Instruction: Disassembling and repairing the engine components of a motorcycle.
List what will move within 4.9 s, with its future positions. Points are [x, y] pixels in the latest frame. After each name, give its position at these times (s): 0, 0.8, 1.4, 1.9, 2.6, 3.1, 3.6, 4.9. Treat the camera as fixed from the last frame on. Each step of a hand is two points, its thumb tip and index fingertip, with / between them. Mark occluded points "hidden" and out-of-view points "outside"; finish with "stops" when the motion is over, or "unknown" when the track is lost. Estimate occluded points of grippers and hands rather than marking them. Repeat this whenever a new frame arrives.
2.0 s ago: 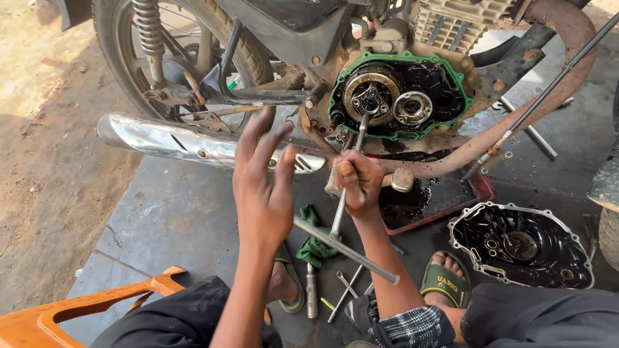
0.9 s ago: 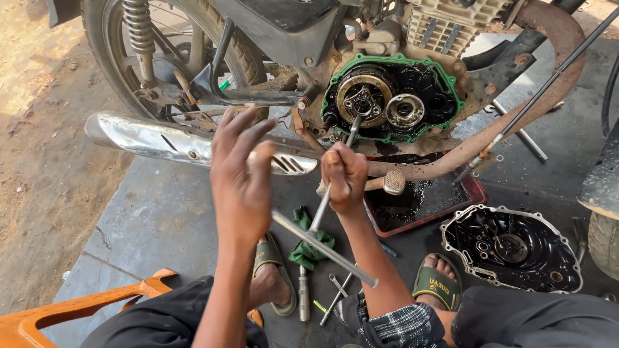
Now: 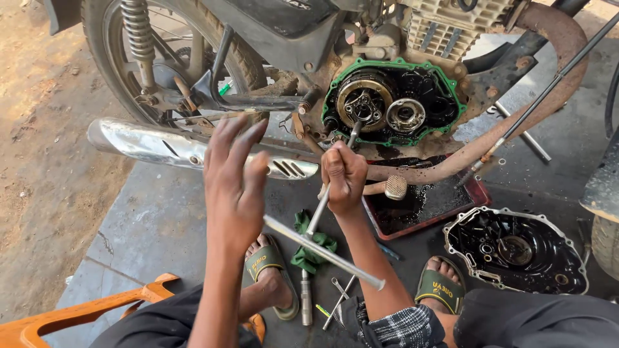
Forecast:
silver T-handle socket wrench: [323, 203] [321, 195] [299, 190] [289, 173] [289, 162] [327, 127] [344, 142] [352, 126]
left hand: [263, 154]/[259, 124] [317, 127]/[303, 86] [329, 224]/[307, 173] [267, 231]/[230, 188] [321, 242]/[244, 174] [330, 155]/[311, 75] [382, 168]/[383, 97] [355, 188]/[380, 141]
right hand: [333, 152]/[331, 174] [333, 154]/[329, 173] [300, 156]/[299, 166] [310, 126]/[306, 148] [305, 122]/[306, 144] [306, 111]/[309, 119] [337, 127]/[332, 139] [325, 140]/[332, 150]

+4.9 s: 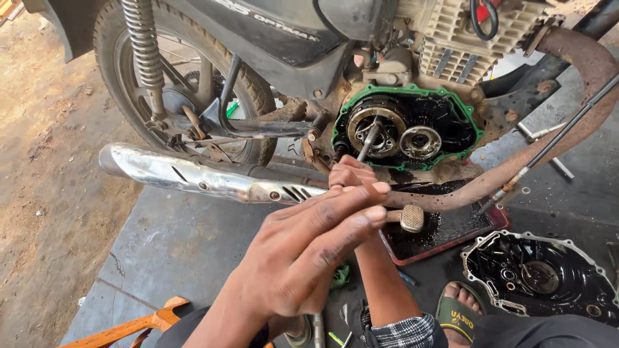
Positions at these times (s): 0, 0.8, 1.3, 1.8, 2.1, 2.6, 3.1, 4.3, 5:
silver T-handle socket wrench: [354, 172] [323, 229] [337, 217] [325, 209] [346, 213] [298, 210] [315, 195] [310, 187] [298, 165]
left hand: [356, 254]/[381, 211] [255, 214]/[231, 188] [279, 175]/[274, 155] [472, 340]/[457, 267] [304, 145]/[300, 115] [386, 247]/[345, 197] [256, 283]/[214, 210] [260, 271]/[204, 185] [361, 323]/[301, 212]
right hand: [328, 178]/[335, 187] [310, 258]/[306, 247] [340, 230]/[338, 230] [344, 216]/[342, 200] [360, 215]/[342, 212] [285, 186]/[304, 202] [318, 173]/[311, 188] [321, 148]/[311, 164] [323, 130]/[314, 148]

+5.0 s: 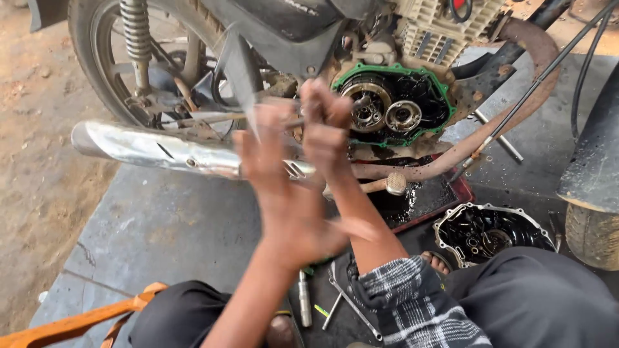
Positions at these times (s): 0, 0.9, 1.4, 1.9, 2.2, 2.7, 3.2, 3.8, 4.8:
silver T-handle socket wrench: [298, 123] [295, 226] [363, 295] [377, 307] stops
left hand: [374, 227]/[325, 129] [198, 111]/[184, 75] [313, 173]/[300, 149] [337, 162]/[337, 154] [344, 133]/[344, 130] [358, 114]/[353, 105] [360, 113]/[351, 114] [353, 117]/[351, 113] [368, 116]/[349, 117]
right hand: [318, 94]/[307, 114] [299, 186]/[310, 199] [337, 280]/[345, 288] [383, 185]/[387, 187] [363, 159]/[364, 154] [372, 119]/[369, 107] [379, 114]/[370, 113] [381, 112]/[374, 109] [379, 114]/[380, 108]

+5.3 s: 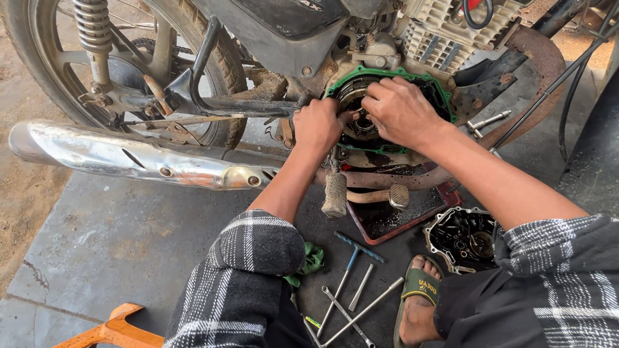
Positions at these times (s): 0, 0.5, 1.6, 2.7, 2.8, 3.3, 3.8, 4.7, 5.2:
small metal bolt: hidden hidden hidden [450, 218] [465, 244] hidden hidden hidden hidden
right hand: [373, 113]/[372, 108] [378, 116]/[369, 115] [371, 120]/[367, 112] [452, 219]/[443, 211] [467, 238]/[459, 230] [506, 214]/[501, 201] [386, 154]/[391, 146] [361, 139]/[361, 139] [363, 139]/[364, 139]

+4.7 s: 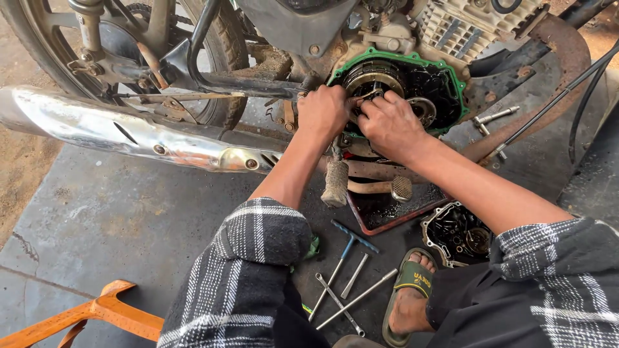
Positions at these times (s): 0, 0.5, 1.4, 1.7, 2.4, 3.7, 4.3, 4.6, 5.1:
left hand: [357, 101]/[339, 103] [358, 99]/[338, 106] [356, 105]/[344, 106] [361, 106]/[345, 105] stops
right hand: [370, 123]/[370, 123] [372, 123]/[373, 124] [370, 123]/[370, 121] [375, 120]/[374, 119] [373, 119]/[373, 120] [382, 125]/[380, 125] [384, 122]/[377, 117] [380, 124]/[378, 121] [378, 129]/[380, 127]

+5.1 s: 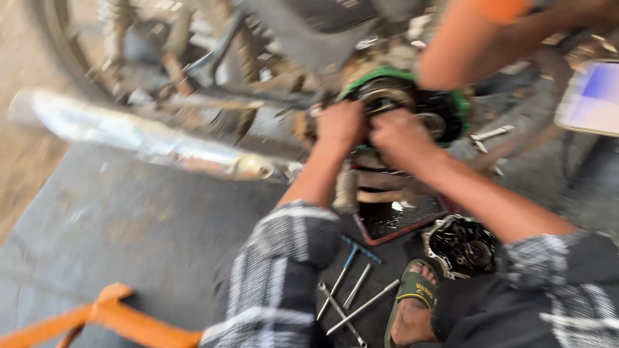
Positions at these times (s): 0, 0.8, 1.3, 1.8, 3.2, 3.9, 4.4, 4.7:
left hand: [356, 121]/[354, 120] [370, 98]/[372, 100] [370, 98]/[374, 97] stops
right hand: [382, 143]/[384, 142] [377, 129]/[385, 129] [382, 126]/[392, 129] [380, 126]/[391, 128] [385, 128]/[393, 129] [382, 129]/[392, 130] [386, 130]/[393, 131] [380, 126]/[393, 129]

